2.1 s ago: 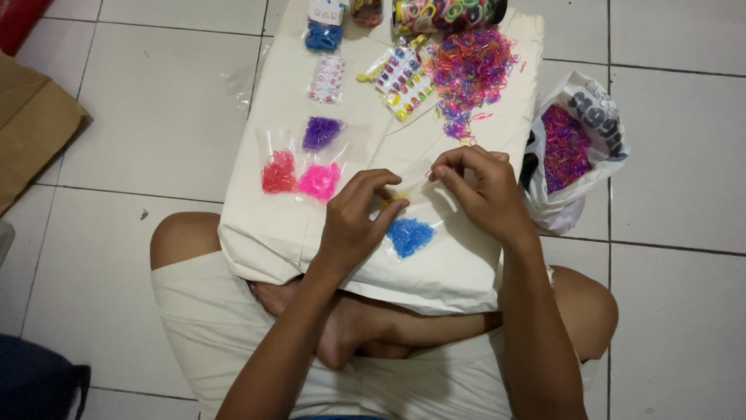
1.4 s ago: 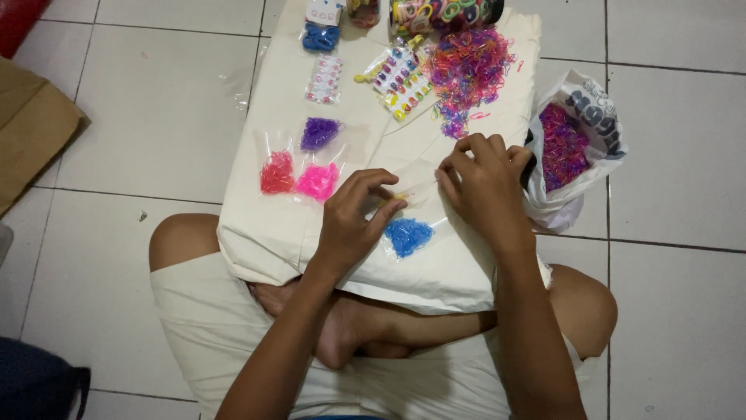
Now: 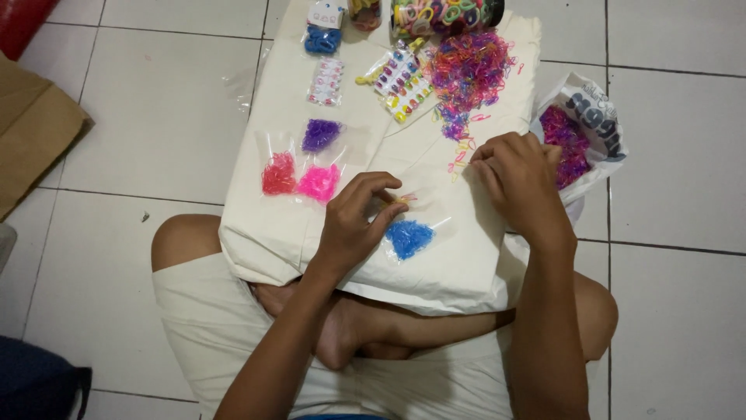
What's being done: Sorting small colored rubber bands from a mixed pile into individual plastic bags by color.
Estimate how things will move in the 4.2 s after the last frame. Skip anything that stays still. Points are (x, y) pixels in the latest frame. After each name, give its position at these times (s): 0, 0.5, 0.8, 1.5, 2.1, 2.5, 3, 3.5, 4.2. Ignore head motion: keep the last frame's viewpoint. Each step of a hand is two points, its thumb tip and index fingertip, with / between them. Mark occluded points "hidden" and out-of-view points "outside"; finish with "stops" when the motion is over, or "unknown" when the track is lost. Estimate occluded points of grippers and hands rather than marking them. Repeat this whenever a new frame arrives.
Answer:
bunch of yellow rubber bands: (402, 201) (403, 201) (400, 210) (386, 204) (387, 207) (386, 208) stops
left hand: (405, 205)/(397, 187) (405, 207)/(397, 187) (407, 219)/(398, 178) (397, 215)/(390, 178) (397, 215)/(389, 173) (397, 216)/(390, 175) (396, 216)/(392, 178) (395, 208)/(389, 174) (393, 210)/(386, 173)
right hand: (479, 164)/(474, 162) (433, 185)/(421, 184) (417, 207)/(417, 203) (415, 202)/(415, 195) (408, 212)/(411, 206) (408, 212)/(408, 204) (415, 215)/(422, 208) (447, 201)/(456, 184) (417, 205)/(424, 190)

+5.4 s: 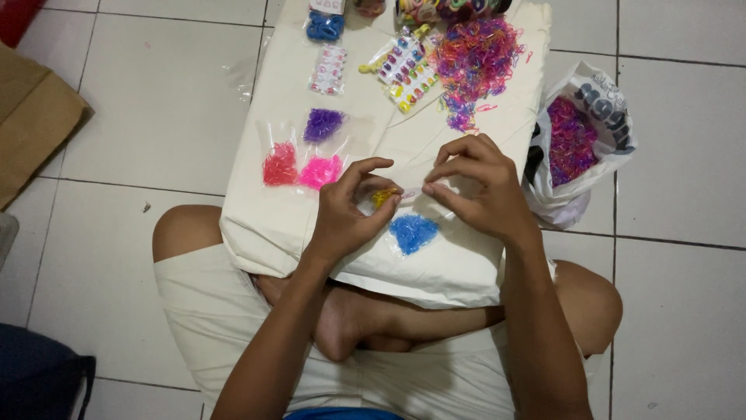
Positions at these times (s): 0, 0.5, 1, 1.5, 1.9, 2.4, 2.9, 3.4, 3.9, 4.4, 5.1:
right hand: (425, 185)/(429, 180) (416, 205)/(416, 200) (430, 180)/(439, 176) (428, 178)/(432, 173) (412, 204)/(410, 199) (441, 193)/(444, 187) (435, 185)/(438, 168) (427, 181)/(435, 174) (419, 191)/(422, 174) (405, 205)/(400, 188) (399, 203)/(400, 199)

